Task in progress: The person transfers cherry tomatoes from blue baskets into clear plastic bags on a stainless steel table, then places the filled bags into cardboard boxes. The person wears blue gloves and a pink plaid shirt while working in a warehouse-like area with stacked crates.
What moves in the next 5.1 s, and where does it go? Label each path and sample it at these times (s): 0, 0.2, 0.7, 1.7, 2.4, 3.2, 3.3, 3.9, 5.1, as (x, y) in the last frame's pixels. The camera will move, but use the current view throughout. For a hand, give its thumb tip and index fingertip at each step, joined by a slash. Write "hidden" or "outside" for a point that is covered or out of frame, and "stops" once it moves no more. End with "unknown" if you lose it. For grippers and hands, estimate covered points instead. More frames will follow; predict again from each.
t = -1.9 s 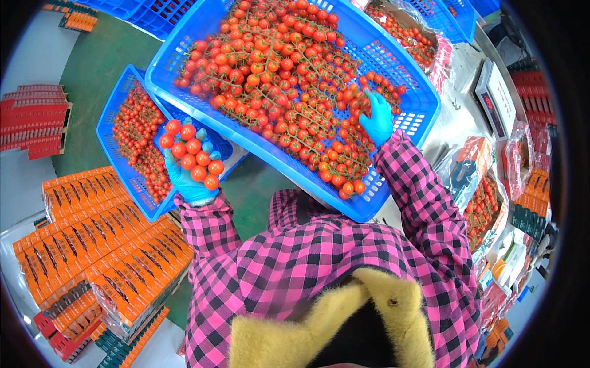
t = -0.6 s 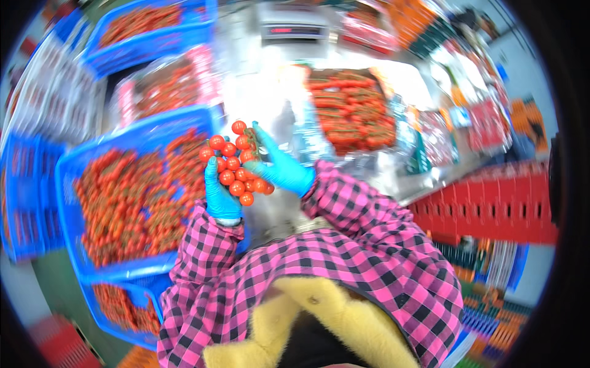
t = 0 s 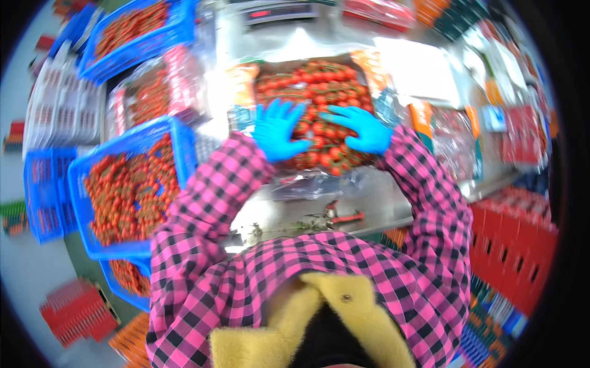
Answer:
cherry tomato truss: hidden hidden (137, 208) (136, 193) (271, 92) hidden hidden hidden hidden
cherry tomato truss: hidden hidden (153, 169) (121, 168) (320, 104) (149, 174) (150, 175) hidden hidden
cherry tomato truss: hidden hidden hidden hidden hidden hidden hidden (133, 154) (336, 93)
left hand: (308, 142)/(306, 106) (326, 134)/(314, 99) (147, 223)/(148, 221) (129, 183)/(142, 178) (265, 87)/(278, 70) (228, 247)/(227, 234) (202, 248)/(201, 239) (118, 183)/(119, 180) (284, 99)/(279, 68)
right hand: (347, 141)/(326, 115) (347, 133)/(332, 111) (163, 177)/(160, 160) (136, 183)/(122, 159) (314, 103)/(320, 78) (142, 166)/(146, 154) (144, 181)/(146, 167) (136, 151)/(135, 147) (338, 75)/(322, 72)

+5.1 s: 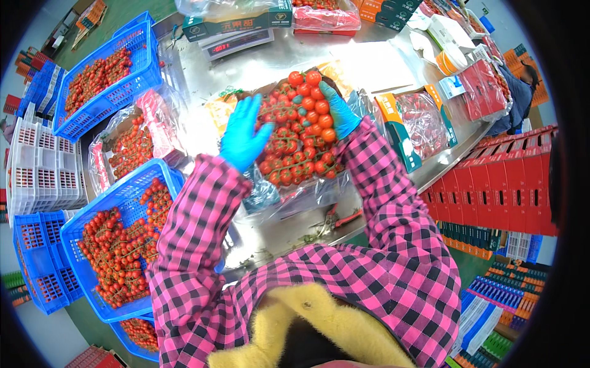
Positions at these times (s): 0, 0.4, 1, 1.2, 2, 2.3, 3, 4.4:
cherry tomato truss: (315, 105) (295, 109) hidden hidden hidden hidden hidden hidden
cherry tomato truss: hidden hidden hidden hidden (133, 281) (130, 288) (125, 290) (206, 278)
left hand: (271, 121)/(259, 94) (287, 129)/(284, 105) (111, 249)/(113, 248) (108, 246)/(111, 244) (132, 285)/(129, 282) (117, 286)/(127, 274) (108, 293)/(114, 272) (213, 284)/(207, 270)
right hand: (314, 88)/(297, 89) (311, 116)/(299, 98) (145, 220)/(141, 216) (137, 228)/(122, 221) (145, 231)/(140, 227) (109, 210)/(108, 207) (115, 209)/(115, 204) (196, 264)/(200, 259)

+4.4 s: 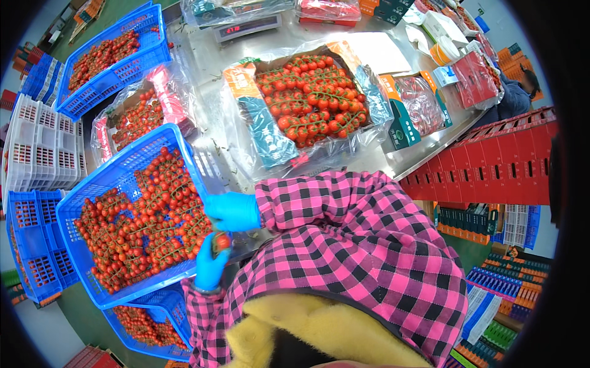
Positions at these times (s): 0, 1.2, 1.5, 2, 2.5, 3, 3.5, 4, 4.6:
cherry tomato truss: hidden hidden hidden (117, 193) (296, 103) (332, 80) (362, 63) (385, 51) (297, 58)
left hand: (229, 248)/(221, 235) (300, 66)/(285, 51) (240, 102)/(229, 92) (112, 186)/(111, 179) (254, 109)/(252, 94) (208, 219)/(212, 200) (281, 204)/(268, 189) (316, 130)/(306, 100) (325, 78)/(313, 63)
right hand: (212, 223)/(216, 218) (325, 66)/(313, 48) (328, 48)/(321, 34) (269, 128)/(253, 112) (297, 100)/(290, 84) (364, 56)/(358, 41) (324, 91)/(318, 65) (386, 37)/(372, 37) (301, 64)/(286, 48)

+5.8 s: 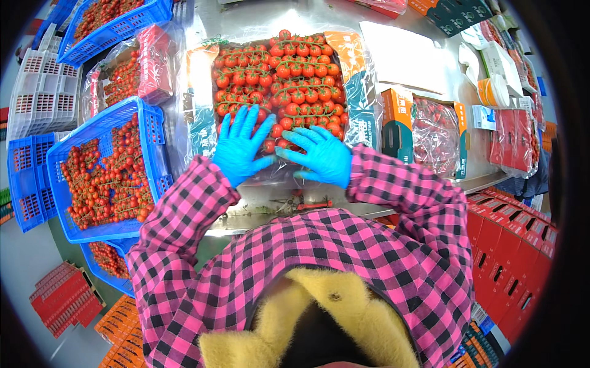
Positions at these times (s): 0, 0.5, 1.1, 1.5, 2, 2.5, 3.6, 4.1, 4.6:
cherry tomato truss: hidden hidden (97, 170) (116, 128) (167, 173) hidden (322, 105) (309, 98) (229, 87)
left hand: (269, 151)/(268, 113) (283, 142)/(276, 108) (102, 170)/(101, 168) (118, 130)/(116, 121) (158, 175)/(164, 144) (175, 206)/(181, 188) (188, 181)/(188, 169) (261, 120)/(250, 95) (262, 127)/(251, 106)
right hand: (298, 163)/(281, 145) (297, 141)/(288, 114) (261, 174)/(259, 155) (245, 224)/(247, 214) (191, 207)/(200, 167) (350, 152)/(361, 122) (337, 86)/(311, 86) (323, 94)/(306, 80) (244, 99)/(228, 86)

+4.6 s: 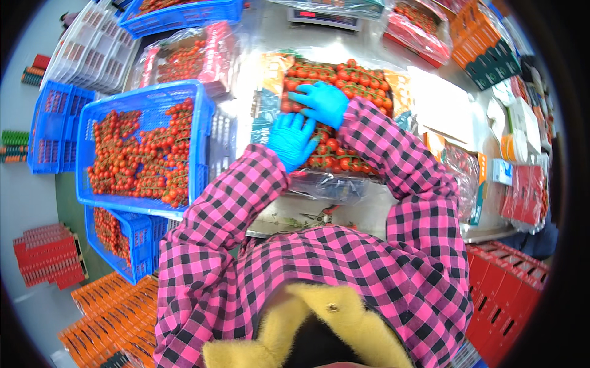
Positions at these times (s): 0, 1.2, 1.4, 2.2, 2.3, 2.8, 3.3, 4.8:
cherry tomato truss: hidden (183, 110) (290, 131) (367, 135) (367, 135) (378, 133) (163, 178) hidden
left hand: (317, 140)/(312, 119) (183, 123)/(190, 105) (227, 123)/(241, 95) (173, 171)/(182, 160) (186, 160)/(194, 150) (235, 171)/(238, 162) (180, 137)/(181, 135) (281, 91)/(265, 70)
right hand: (305, 112)/(295, 97) (216, 170)/(228, 144) (291, 127)/(305, 106) (384, 135)/(400, 113) (372, 135)/(391, 110) (374, 136)/(371, 109) (175, 180)/(168, 171) (342, 139)/(345, 107)

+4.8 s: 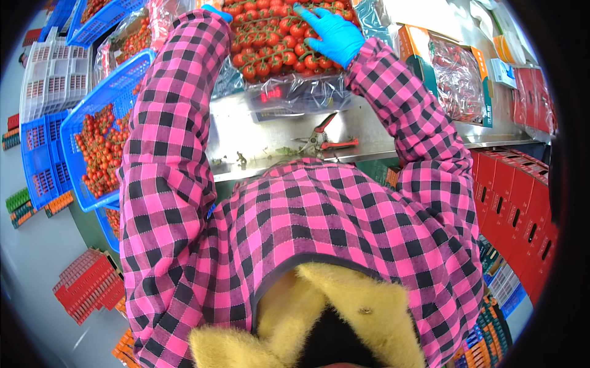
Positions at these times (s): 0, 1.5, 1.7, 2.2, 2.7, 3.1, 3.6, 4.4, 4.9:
cherry tomato truss: hidden (266, 34) (266, 34) (268, 26) (273, 10) (217, 22) (129, 141) hidden hidden
cherry tomato truss: hidden hidden hidden hidden hidden hidden hidden (147, 107) (118, 116)
left hand: (231, 20)/(210, 9) (241, 52)/(233, 29) (245, 52)/(238, 36) (254, 32)/(253, 22) (259, 17)/(258, 14) (180, 15)/outside (116, 142)/(128, 135) (150, 119)/(152, 106) (123, 129)/(112, 113)
right hand: (309, 40)/(300, 7) (317, 23)/outside (294, 47)/(282, 31) (284, 32)/(279, 27) outside (214, 7)/(217, 4) (152, 130)/(158, 128) (204, 164)/(202, 156) (210, 145)/(208, 140)

